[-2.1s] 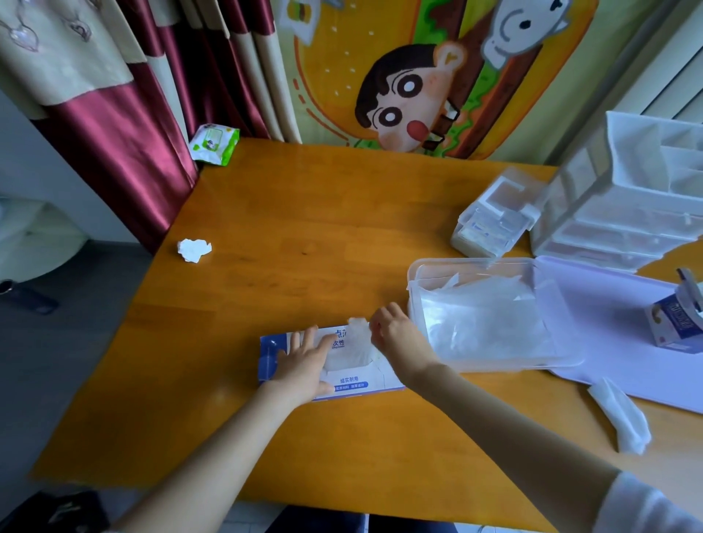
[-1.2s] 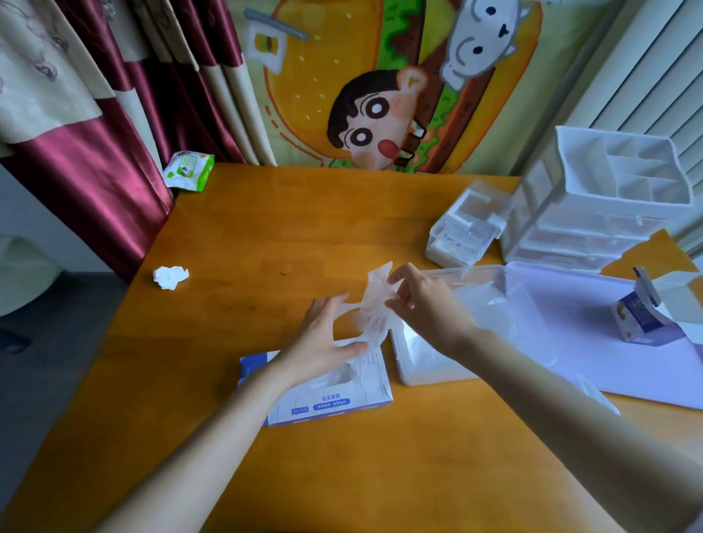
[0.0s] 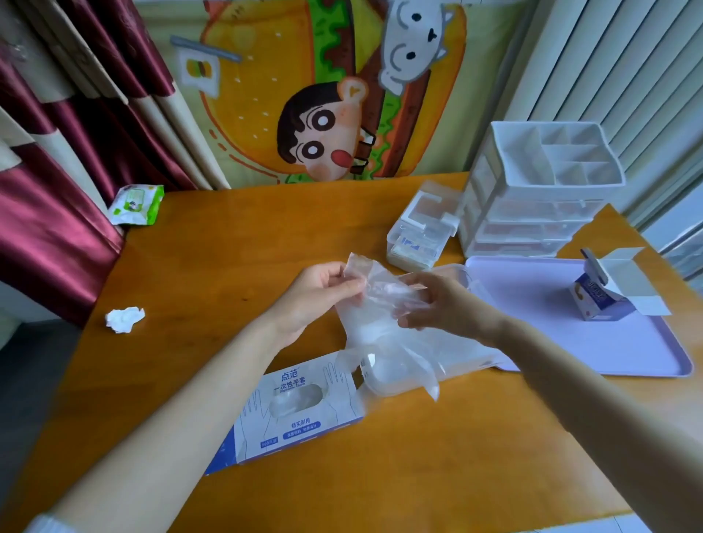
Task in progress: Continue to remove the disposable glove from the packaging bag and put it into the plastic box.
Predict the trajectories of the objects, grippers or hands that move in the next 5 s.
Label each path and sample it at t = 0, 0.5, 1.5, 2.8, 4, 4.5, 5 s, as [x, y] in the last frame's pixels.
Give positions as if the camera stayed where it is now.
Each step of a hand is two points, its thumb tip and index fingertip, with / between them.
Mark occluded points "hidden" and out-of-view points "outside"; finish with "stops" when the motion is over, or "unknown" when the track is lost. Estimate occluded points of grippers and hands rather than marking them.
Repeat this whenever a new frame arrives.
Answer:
clear disposable glove: [384, 321] [448, 242] [421, 321] [408, 335] [416, 333] stops
clear disposable glove: hidden hidden hidden hidden hidden [300, 392] [286, 401]
left hand: [364, 283]/[368, 284] [403, 238]/[401, 240] [373, 317]/[387, 318] [380, 316]/[390, 304] [291, 428]/[288, 370] stops
right hand: [394, 322]/[394, 292] [458, 245]/[474, 240] [411, 327]/[402, 316] [411, 315]/[398, 301] [303, 398]/[304, 390] [324, 370]/[314, 373] [300, 421]/[301, 410]

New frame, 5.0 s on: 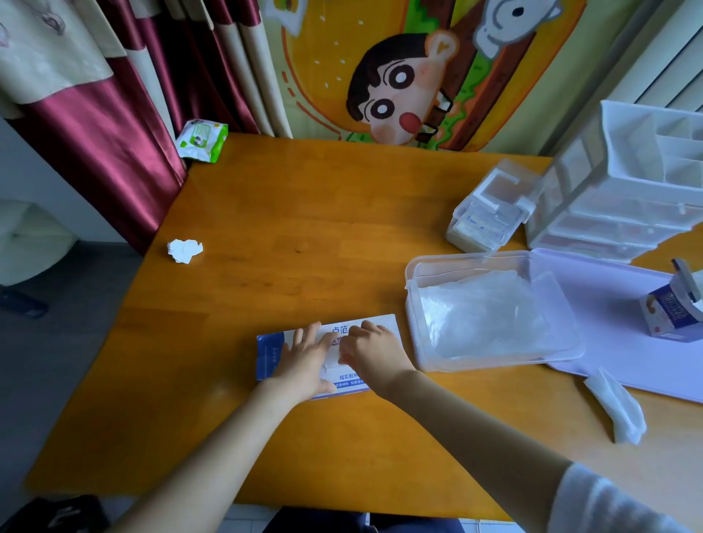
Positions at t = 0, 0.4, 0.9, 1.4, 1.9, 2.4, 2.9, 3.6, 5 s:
clear disposable glove: [335, 355] [354, 336] [355, 342] [410, 302] [471, 280] [509, 308] [570, 274] [604, 220] [489, 306]
left hand: [338, 379]/[337, 326] [339, 378]/[339, 323] [342, 381]/[342, 336] [337, 378]/[338, 356] [454, 350]/[451, 277] [475, 279]/[482, 292] [513, 281]/[499, 227] [482, 259]/[504, 256] [427, 344]/[444, 307]
right hand: [346, 377]/[349, 366] [376, 316]/[379, 324] [364, 315]/[370, 317] [434, 238]/[445, 254] [463, 244]/[470, 242] [477, 301]/[479, 227] [498, 278]/[503, 277] [574, 261]/[556, 261] [491, 337]/[474, 289]

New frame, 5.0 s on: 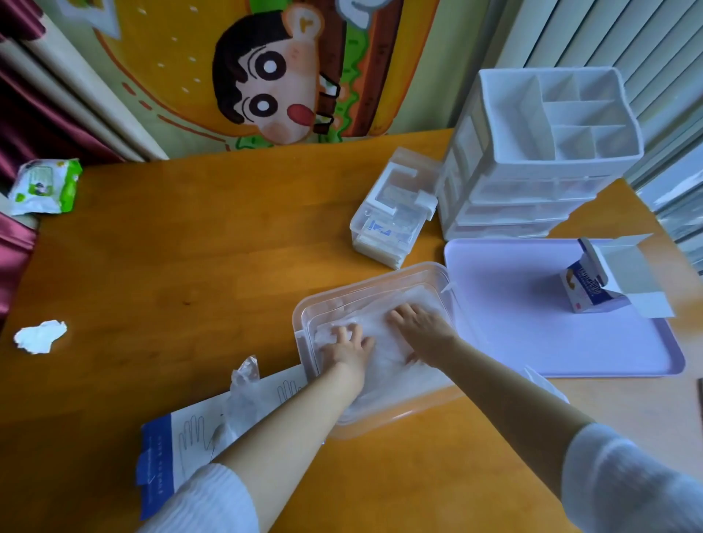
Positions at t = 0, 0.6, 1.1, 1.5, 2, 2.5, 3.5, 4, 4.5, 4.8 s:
clear disposable glove: [384, 349] [367, 373] [374, 390] [374, 390] [374, 390] [374, 390] [374, 390] [374, 390] [374, 390] hidden
clear disposable glove: [242, 398] [243, 403] [243, 407] [245, 408] [283, 371] [272, 370] [302, 416] [337, 385] [383, 283] [386, 315]
left hand: [348, 380]/[363, 330] [321, 325]/[335, 308] [233, 442]/[229, 401] [240, 449]/[232, 397] [231, 400]/[230, 356] [256, 372]/[261, 358] [298, 403]/[307, 343] [313, 331]/[314, 335] [341, 276]/[349, 278] [361, 366]/[370, 365]
right hand: [414, 355]/[390, 305] [359, 341]/[339, 322] [245, 423]/[253, 385] [269, 378]/[267, 386] [309, 344]/[288, 345] [296, 355]/[310, 329] [308, 383]/[305, 393] [371, 335]/[386, 320] [423, 255]/[431, 230] [432, 323]/[415, 309]

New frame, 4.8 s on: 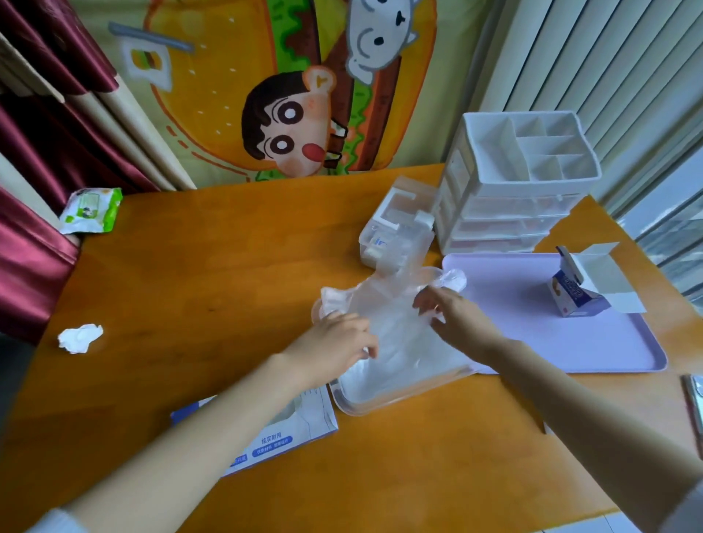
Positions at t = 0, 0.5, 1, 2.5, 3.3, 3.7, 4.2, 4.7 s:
clear disposable glove: [393, 308] [394, 317] [396, 322] [285, 430] stops
clear disposable glove: hidden hidden [252, 424] [266, 420] [278, 406] [266, 414] [297, 330] [295, 379]
blue and white glove package: [257, 426] [257, 426] [257, 426] [253, 424] [249, 430] [246, 431] [249, 432] [238, 443]
left hand: [374, 347]/[381, 348] [357, 361]/[375, 364] [360, 377]/[367, 338] [265, 432]/[263, 391] [271, 444]/[260, 383] [270, 444]/[259, 385] [266, 445]/[260, 388] [298, 374]/[293, 344]
right hand: [433, 316]/[418, 304] [437, 336]/[402, 334] [407, 356]/[393, 319] [289, 417]/[267, 403] [287, 376]/[294, 371] [280, 429]/[283, 418] [307, 305]/[318, 313] [293, 341]/[311, 363]

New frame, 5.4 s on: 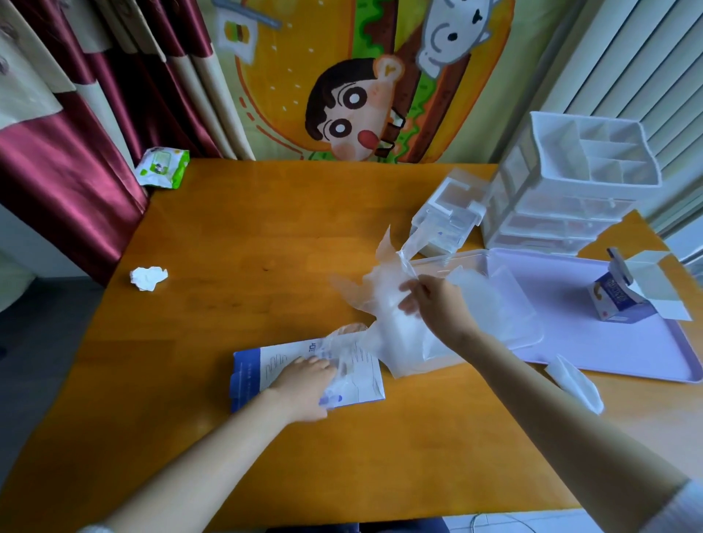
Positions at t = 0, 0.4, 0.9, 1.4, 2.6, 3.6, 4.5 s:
clear disposable glove: [393, 308] [403, 296] [399, 296] [395, 302] [407, 284] [465, 246] [442, 314]
clear disposable glove: [343, 357] [334, 365] [314, 374] stops
left hand: [332, 403]/[339, 364] [345, 359]/[351, 322] [369, 287]/[375, 291] [389, 286]/[382, 295] [413, 252]/[402, 273] [428, 302]/[426, 302] [414, 334]/[418, 311]
right hand: [414, 280]/[400, 290] [425, 268]/[412, 277] [431, 285]/[439, 278] [429, 258]/[427, 254] [426, 265]/[432, 260] [489, 285]/[482, 287] [449, 328]/[437, 299]

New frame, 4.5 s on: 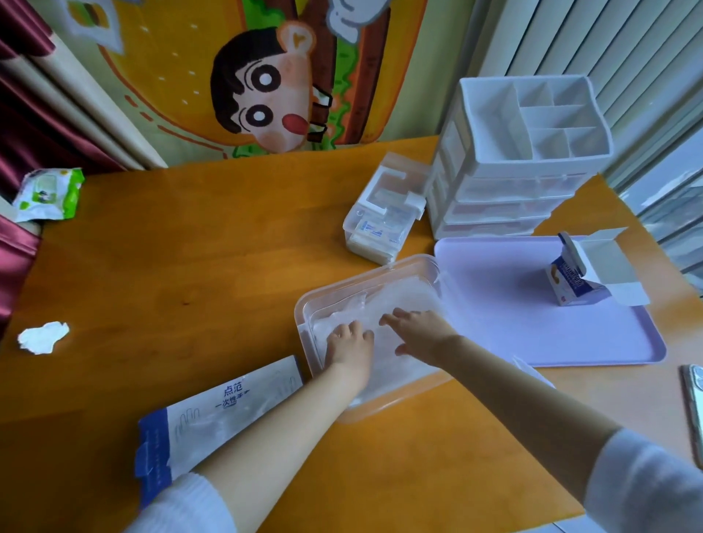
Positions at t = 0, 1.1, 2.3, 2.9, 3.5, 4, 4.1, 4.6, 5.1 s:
clear disposable glove: [382, 335] [375, 348] [383, 356] [383, 356] [383, 356] [383, 356] [383, 356] [383, 356] hidden
clear disposable glove: [225, 434] [225, 434] [236, 365] [255, 389] [263, 402] [302, 377] [312, 361] [397, 284] [384, 327]
left hand: [357, 358]/[361, 328] [311, 351]/[320, 332] [241, 443]/[237, 391] [261, 354]/[267, 354] [272, 355]/[277, 345] [300, 306]/[303, 311] [303, 290]/[301, 300] [373, 307]/[367, 311] [338, 357]/[351, 352]
right hand: [393, 346]/[379, 313] [343, 346]/[326, 325] [285, 325]/[289, 333] [303, 341]/[317, 362] [333, 322]/[322, 343] [339, 375]/[338, 358] [352, 351]/[355, 342] [449, 275]/[437, 265] [410, 342]/[391, 334]

